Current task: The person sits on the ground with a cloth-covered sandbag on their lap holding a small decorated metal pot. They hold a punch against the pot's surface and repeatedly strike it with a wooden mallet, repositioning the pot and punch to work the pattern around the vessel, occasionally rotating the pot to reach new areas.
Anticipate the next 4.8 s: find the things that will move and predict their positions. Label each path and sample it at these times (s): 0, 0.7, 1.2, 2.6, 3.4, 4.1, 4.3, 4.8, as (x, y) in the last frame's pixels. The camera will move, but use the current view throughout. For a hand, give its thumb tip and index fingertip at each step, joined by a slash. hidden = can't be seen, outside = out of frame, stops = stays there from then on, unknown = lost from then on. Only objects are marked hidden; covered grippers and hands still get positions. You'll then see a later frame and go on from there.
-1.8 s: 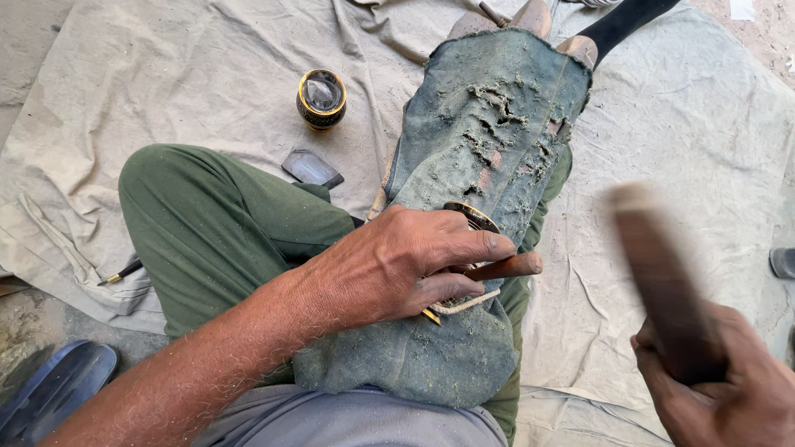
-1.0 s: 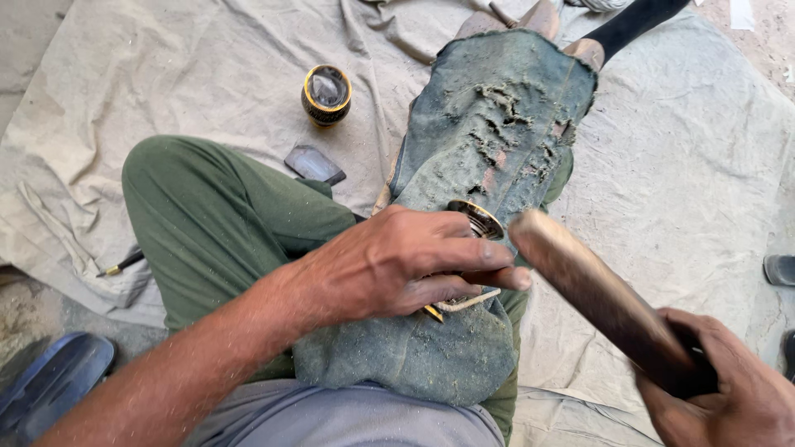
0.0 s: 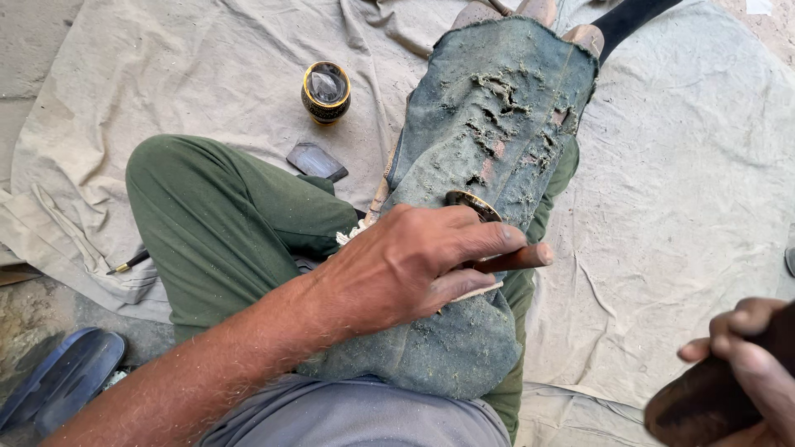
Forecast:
dark wooden mallet stick: (739, 379) (634, 328) (673, 343) (619, 350) (511, 340) (521, 328) (523, 335) (587, 122)
slim brown engraving punch: (507, 260) (510, 266) (519, 280) (524, 287) (426, 234) (426, 204) (426, 210) (414, 206)
left hand: (498, 292)/(542, 243) (495, 292)/(533, 249) (518, 292)/(526, 273) (509, 288)/(528, 275) (420, 260)/(441, 208) (426, 239)/(430, 189) (437, 244)/(429, 205) (439, 234)/(419, 219)
right hand: (709, 343)/(725, 336) (637, 373)/(664, 330) (571, 391)/(603, 374) (565, 394)/(595, 379) (517, 355)/(525, 341) (509, 372)/(532, 327) (501, 375)/(533, 320) (604, 209)/(650, 124)

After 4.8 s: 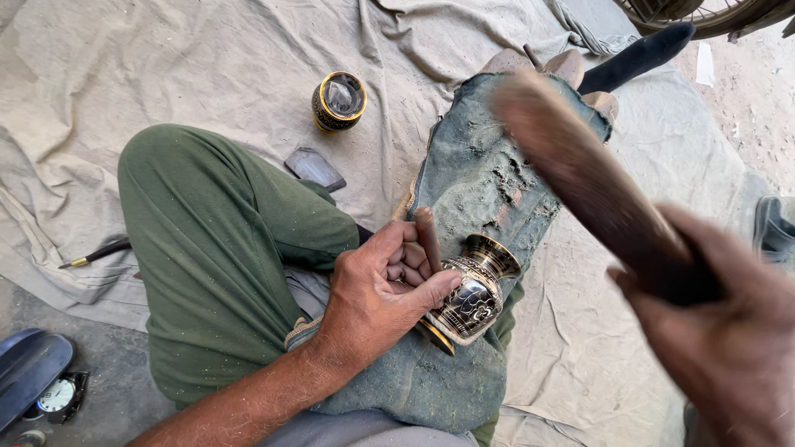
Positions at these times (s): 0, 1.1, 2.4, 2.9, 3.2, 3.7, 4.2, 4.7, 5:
dark wooden mallet stick: (602, 192) (527, 328) (751, 228) (724, 254) (583, 306) (547, 323) (530, 321) (558, 322) (570, 333)
slim brown engraving punch: (430, 246) (437, 287) (475, 250) (455, 219) (473, 264) (451, 278) (441, 270) (519, 263) (516, 275)
engraved black and brass pot with flared rim: (467, 296) (493, 303) (468, 301) (468, 303) (496, 291) (478, 288) (475, 287) (486, 315) (486, 315)
left hand: (453, 278)/(433, 258) (456, 340)/(448, 296) (472, 293)/(479, 243) (478, 264)/(475, 209) (488, 283)/(478, 240) (465, 297)/(452, 264) (460, 288)/(444, 256) (508, 303)/(535, 241) (504, 308)/(536, 257)
right hand: (606, 274)/(660, 208) (457, 405)/(475, 350) (671, 309)/(699, 295) (643, 338)/(675, 323) (461, 385)/(500, 330) (420, 374)/(470, 331) (424, 363)/(465, 325) (513, 389)/(546, 337) (507, 387)/(528, 354)

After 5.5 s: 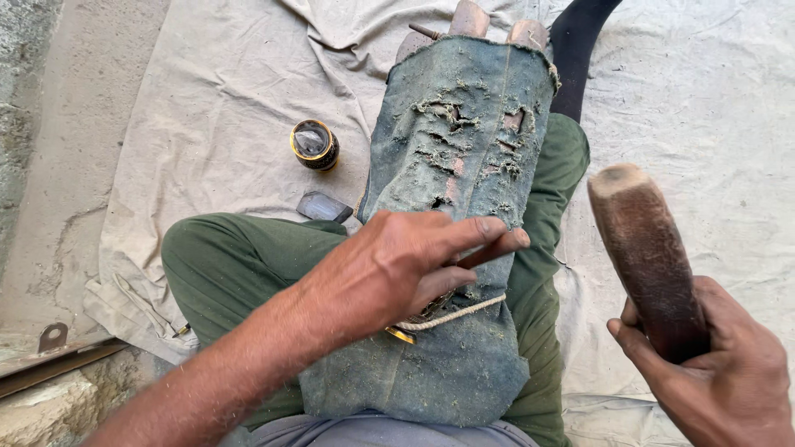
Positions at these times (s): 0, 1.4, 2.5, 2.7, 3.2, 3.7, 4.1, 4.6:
dark wooden mallet stick: (648, 263) (606, 291) (616, 285) (616, 295) (671, 386) (656, 223) (687, 231) (689, 246)
slim brown engraving punch: (487, 253) (492, 263) (494, 262) (497, 264) (448, 251) (458, 249) (459, 252) (468, 256)
left hand: (474, 284)/(513, 227) (476, 287)/(513, 237) (479, 289)/(514, 240) (478, 293)/(512, 240) (454, 287)/(463, 226) (455, 282)/(455, 225) (456, 284)/(456, 227) (458, 286)/(465, 223)
right hand: (617, 330)/(642, 312) (627, 345)/(637, 307) (620, 354)/(634, 314) (619, 349)/(635, 307) (590, 367)/(678, 339) (674, 304)/(686, 273) (701, 307)/(686, 258) (693, 319)/(689, 266)

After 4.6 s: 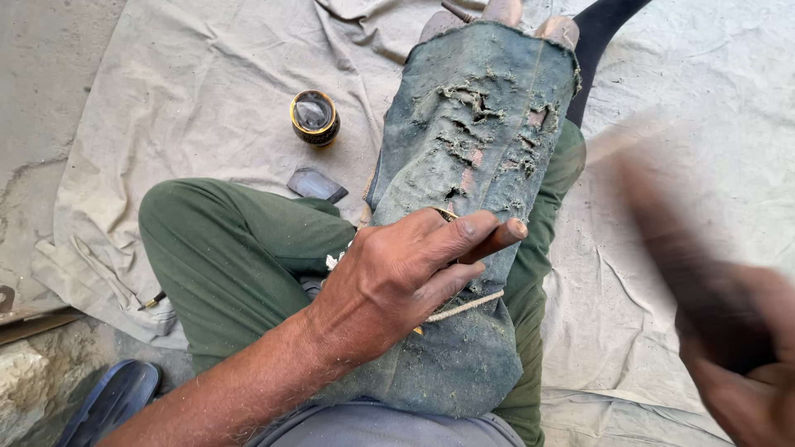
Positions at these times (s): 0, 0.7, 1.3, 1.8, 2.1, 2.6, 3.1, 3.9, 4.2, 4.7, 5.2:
dark wooden mallet stick: (683, 255) (741, 252) (615, 282) (680, 283) (769, 264) (794, 293) (748, 224) (683, 238) (764, 263) (794, 352) (739, 289)
slim brown engraving punch: (489, 245) (492, 249) (499, 258) (494, 251) (459, 219) (477, 234) (484, 241) (490, 247) (492, 246) (497, 247) (499, 251)
left hand: (473, 275)/(493, 211) (478, 283)/(506, 223) (484, 289)/(519, 230) (480, 284)/(511, 236) (465, 258)/(470, 196) (468, 272)/(479, 211) (472, 276)/(493, 214) (473, 282)/(506, 226) (476, 280)/(518, 229) (473, 284)/(516, 219) (473, 289)/(523, 228)
right hand: (679, 323)/(682, 273) (646, 338)/(681, 302) (616, 352)/(665, 272) (628, 346)/(691, 298) (658, 334)/(673, 316) (674, 303)/(709, 280) (672, 324)/(683, 244) (630, 318)/(649, 251) (628, 317)/(656, 253) (662, 352)/(701, 297) (702, 364)/(729, 312)

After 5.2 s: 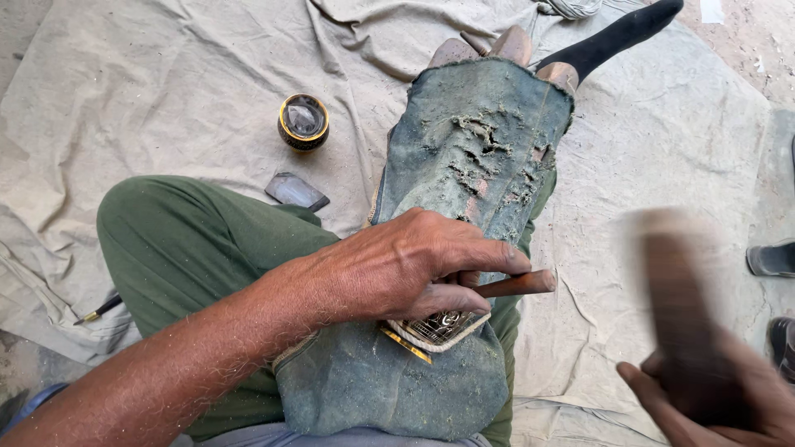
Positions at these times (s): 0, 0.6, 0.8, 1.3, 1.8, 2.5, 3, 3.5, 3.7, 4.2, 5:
dark wooden mallet stick: (681, 317) (649, 340) (671, 446) (633, 378) (544, 329) (541, 324) (575, 317) (605, 332) (594, 324) (625, 329) (585, 318)
slim brown engraving punch: (507, 286) (507, 294) (532, 292) (525, 294) (524, 296) (522, 296) (524, 298) (526, 297) stops
left hand: (479, 319)/(531, 265) (489, 317)/(544, 272) (513, 317)/(548, 273) (528, 305)/(539, 284) (529, 311)/(526, 289) (532, 305)/(519, 287) (533, 305)/(526, 292) (528, 305)/(525, 288) (533, 306)/(529, 291) (533, 306)/(526, 288) (532, 308)/(533, 286)
right hand: (649, 380)/(672, 336) (662, 367)/(686, 349) (623, 394)/(665, 390) (548, 395)/(573, 374) (518, 384)/(535, 357) (528, 376)/(543, 349) (538, 368)/(556, 335) (545, 368)/(569, 337) (546, 369)/(564, 339) (552, 369)/(573, 341) (547, 366)/(567, 338)

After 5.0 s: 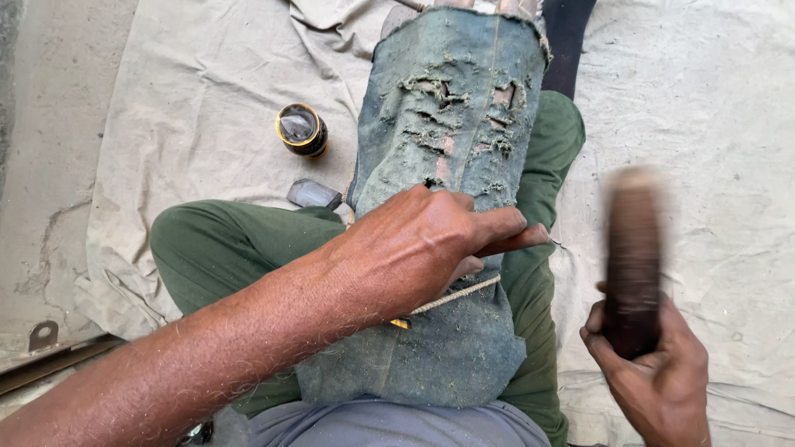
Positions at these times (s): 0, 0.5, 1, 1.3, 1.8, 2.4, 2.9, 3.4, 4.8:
dark wooden mallet stick: (634, 264) (656, 266) (631, 274) (676, 293) (626, 301) (533, 288) (550, 304) (691, 319) (719, 361)
slim brown engraving punch: (509, 241) (503, 244) (502, 248) (504, 251) (515, 275) (392, 237) (401, 222) (504, 241) (522, 274)
engraved black and brass pot with flared rim: (413, 275) (413, 275) (413, 275) (413, 275) (413, 275) (421, 259) (405, 264) (396, 266) (396, 266)
left hand: (510, 252)/(515, 230) (492, 267)/(518, 232) (495, 263)/(506, 237) (493, 266)/(503, 241) (503, 284)/(537, 266) (393, 275)/(395, 216) (408, 262)/(416, 194) (477, 280)/(532, 227) (477, 301)/(554, 264)
right hand: (593, 327)/(614, 292) (593, 330)/(615, 294) (596, 334)/(622, 301) (589, 343)/(615, 314) (584, 354)/(622, 325) (512, 320)/(512, 296) (556, 344)/(583, 300) (598, 370)/(618, 327) (672, 381)/(658, 368)

